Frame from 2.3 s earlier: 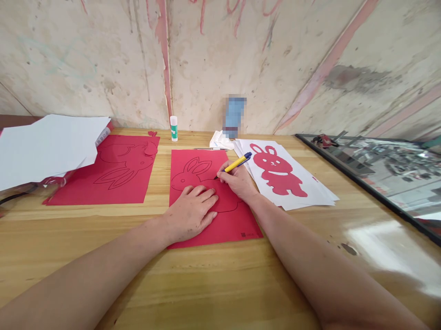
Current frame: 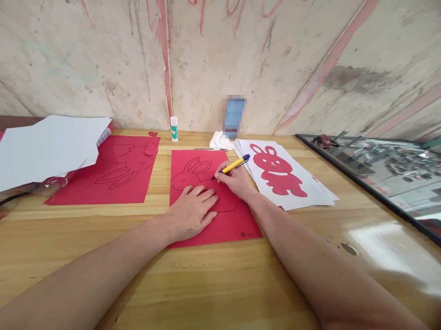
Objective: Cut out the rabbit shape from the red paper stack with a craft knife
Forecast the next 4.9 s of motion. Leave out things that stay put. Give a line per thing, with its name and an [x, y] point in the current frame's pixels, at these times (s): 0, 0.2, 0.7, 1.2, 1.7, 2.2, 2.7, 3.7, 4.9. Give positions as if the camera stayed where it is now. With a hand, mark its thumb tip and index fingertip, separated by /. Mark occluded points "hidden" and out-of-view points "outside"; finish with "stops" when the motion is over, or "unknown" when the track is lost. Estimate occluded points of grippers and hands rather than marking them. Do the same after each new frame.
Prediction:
yellow and blue pen: [233, 166] [232, 166] [231, 166] [231, 167] [231, 167] [230, 167] [238, 164] [254, 166] [247, 172]
right hand: [215, 174]/[219, 175] [216, 174]/[219, 175] [214, 175]/[218, 175] [214, 175]/[216, 176] [214, 175]/[216, 175] [213, 176]/[216, 176] [220, 168]/[223, 169] [233, 171]/[237, 171] [228, 176]/[232, 178]

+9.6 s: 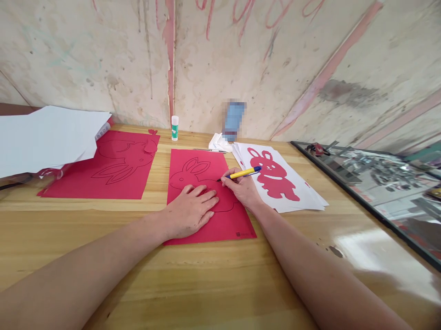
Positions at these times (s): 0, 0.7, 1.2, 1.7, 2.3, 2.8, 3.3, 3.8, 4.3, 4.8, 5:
yellow and blue pen: [240, 174] [240, 174] [238, 174] [238, 174] [236, 173] [236, 173] [246, 170] [249, 174] [251, 175] [252, 177] [246, 178]
left hand: [213, 212]/[219, 200] [214, 212]/[219, 200] [214, 212]/[219, 201] [214, 212]/[219, 200] [214, 212]/[219, 201] [214, 212]/[219, 201] [214, 211]/[219, 200] [212, 210]/[216, 201] [197, 179]/[198, 170] [176, 172]/[176, 163] [177, 171]/[175, 161]
right hand: [221, 178]/[224, 178] [221, 178]/[224, 179] [219, 178]/[223, 178] [219, 177]/[223, 178] [217, 177]/[221, 178] [216, 178]/[220, 178] [226, 171]/[228, 172] [230, 171]/[230, 170] stops

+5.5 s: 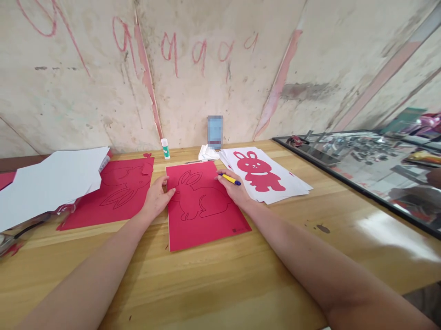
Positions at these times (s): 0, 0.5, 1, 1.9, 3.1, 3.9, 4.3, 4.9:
red paper stack with rabbit outline: [203, 201] [199, 201] [199, 200] [199, 202] [194, 200] stops
left hand: [174, 189]/[170, 178] [174, 187]/[169, 176] [172, 183]/[165, 173] [167, 186]/[167, 175] [164, 185]/[165, 177] [220, 214]/[216, 203] stops

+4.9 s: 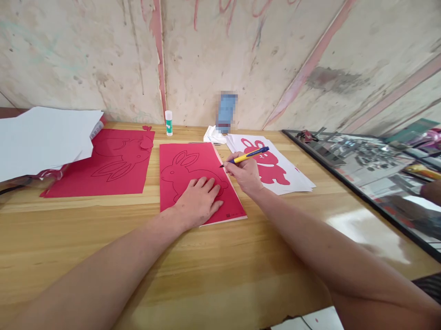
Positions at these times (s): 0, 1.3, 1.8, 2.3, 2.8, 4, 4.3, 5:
yellow and blue pen: [245, 157] [241, 163] [240, 163] stops
right hand: [223, 163]/[227, 163] [224, 172]/[225, 172] [223, 172]/[225, 172] [222, 172]/[224, 172] stops

